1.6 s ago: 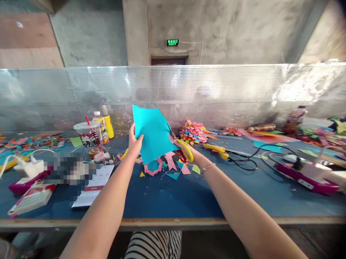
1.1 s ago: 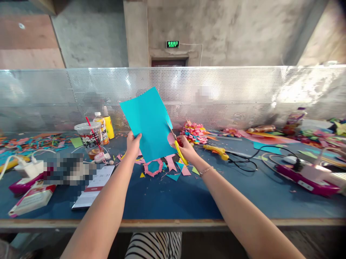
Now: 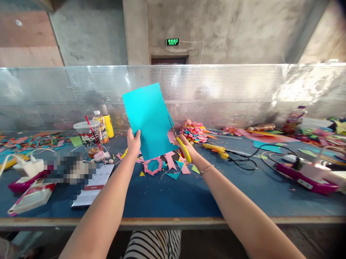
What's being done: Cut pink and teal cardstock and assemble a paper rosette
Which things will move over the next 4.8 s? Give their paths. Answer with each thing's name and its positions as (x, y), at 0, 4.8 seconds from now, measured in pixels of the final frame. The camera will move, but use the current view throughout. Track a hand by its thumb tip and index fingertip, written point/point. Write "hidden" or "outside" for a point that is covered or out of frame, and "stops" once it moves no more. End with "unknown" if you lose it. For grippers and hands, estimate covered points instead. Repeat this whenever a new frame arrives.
scissors with yellow and red handles: (179, 142) (190, 145)
right hand: (173, 139)/(175, 141) (186, 139)/(185, 149)

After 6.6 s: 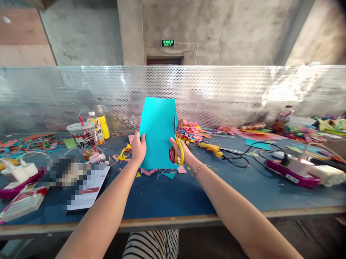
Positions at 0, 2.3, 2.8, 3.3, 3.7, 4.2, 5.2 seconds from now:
large teal cardstock sheet: (158, 133) (161, 139) (140, 134) (134, 138) (129, 143) stops
scissors with yellow and red handles: (177, 142) (190, 148) (190, 145) (177, 159) (178, 149) (178, 141) (169, 150)
small teal paper strip: hidden hidden (179, 164) (175, 158) (172, 153) (168, 148) (149, 132)
left hand: (144, 134)/(143, 132) (142, 134)/(142, 131) (129, 138)/(127, 133) unknown
right hand: (169, 138)/(172, 144) (187, 153)/(184, 152) (184, 149)/(183, 142) (177, 157)/(175, 155) (175, 151)/(174, 148) (167, 142)/(172, 141) (160, 149)/(165, 153)

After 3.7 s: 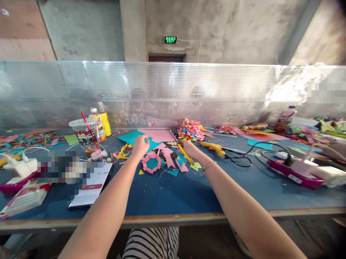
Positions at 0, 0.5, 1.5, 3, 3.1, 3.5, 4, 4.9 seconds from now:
scissors with yellow and red handles: (181, 147) (181, 139) (172, 148) hidden hidden (178, 150) stops
small teal paper strip: (174, 152) (171, 146) (152, 129) (150, 129) (152, 131) (155, 135) stops
left hand: (148, 141)/(149, 138) (174, 151)/(170, 152) (157, 131)/(155, 136) (154, 131)/(152, 134) (155, 132)/(153, 136) (156, 135)/(154, 141) stops
right hand: (178, 150)/(177, 147) (170, 140)/(175, 139) (163, 147)/(168, 151) unknown

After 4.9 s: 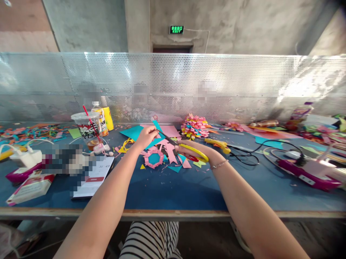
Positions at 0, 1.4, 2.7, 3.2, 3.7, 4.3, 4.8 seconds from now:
left hand: (158, 131)/(156, 136) (156, 129)/(155, 129) stops

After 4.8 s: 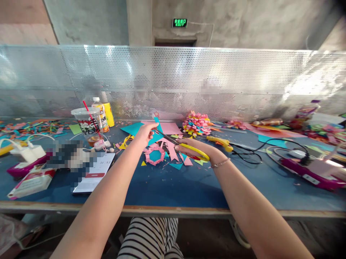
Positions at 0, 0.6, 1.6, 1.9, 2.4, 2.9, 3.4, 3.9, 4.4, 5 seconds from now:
scissors with yellow and red handles: (181, 145) (180, 146) (182, 151) (185, 151) stops
small teal paper strip: (159, 127) (159, 127) (163, 132) (170, 141) hidden hidden hidden (162, 148) (163, 147) (165, 150)
yellow hot glue gun: (222, 143) (222, 143) (222, 143) (219, 139) (222, 137) (194, 127) (184, 131) (188, 131) (181, 140) (181, 139)
left hand: (159, 124)/(156, 126) (159, 124)/(158, 125) (164, 133)/(162, 132) (171, 140)/(169, 140) (168, 150)/(170, 151) (164, 155)/(173, 155) (163, 156)/(172, 156) (162, 144)/(165, 139) (163, 144)/(162, 142) (165, 148)/(165, 147)
right hand: (176, 149)/(181, 151) (177, 148)/(180, 150) (183, 152)/(183, 149) (218, 139)/(218, 138) (222, 143)/(222, 141) (184, 140)/(192, 132) (178, 142)/(188, 135) (186, 140)/(192, 128) (186, 145)/(183, 135) (186, 144)/(183, 135)

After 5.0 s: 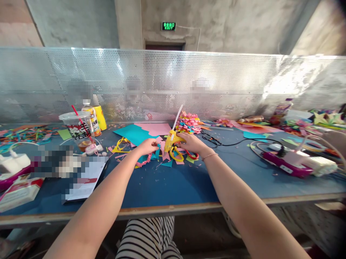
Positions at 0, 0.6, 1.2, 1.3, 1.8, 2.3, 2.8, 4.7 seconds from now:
small teal paper strip: (157, 151) (157, 154) (157, 154) (156, 154) (157, 154) (157, 154) (157, 153) (158, 140)
yellow hot glue gun: (172, 140) (173, 138) (175, 139) (175, 139) (173, 135) (172, 134) (172, 133) (203, 139)
left hand: (158, 148)/(157, 148) (159, 152)/(162, 151) (158, 151)/(161, 151) (158, 151)/(161, 151) (159, 151)/(162, 150) (157, 150)/(160, 150) (157, 150)/(160, 150) (156, 137)/(154, 138)
right hand: (177, 144)/(175, 135) (180, 142)/(177, 133) (183, 141)/(178, 134) (182, 141)/(178, 134) (182, 138)/(178, 132) (180, 137)/(178, 131) (181, 136)/(178, 131) (197, 137)/(203, 134)

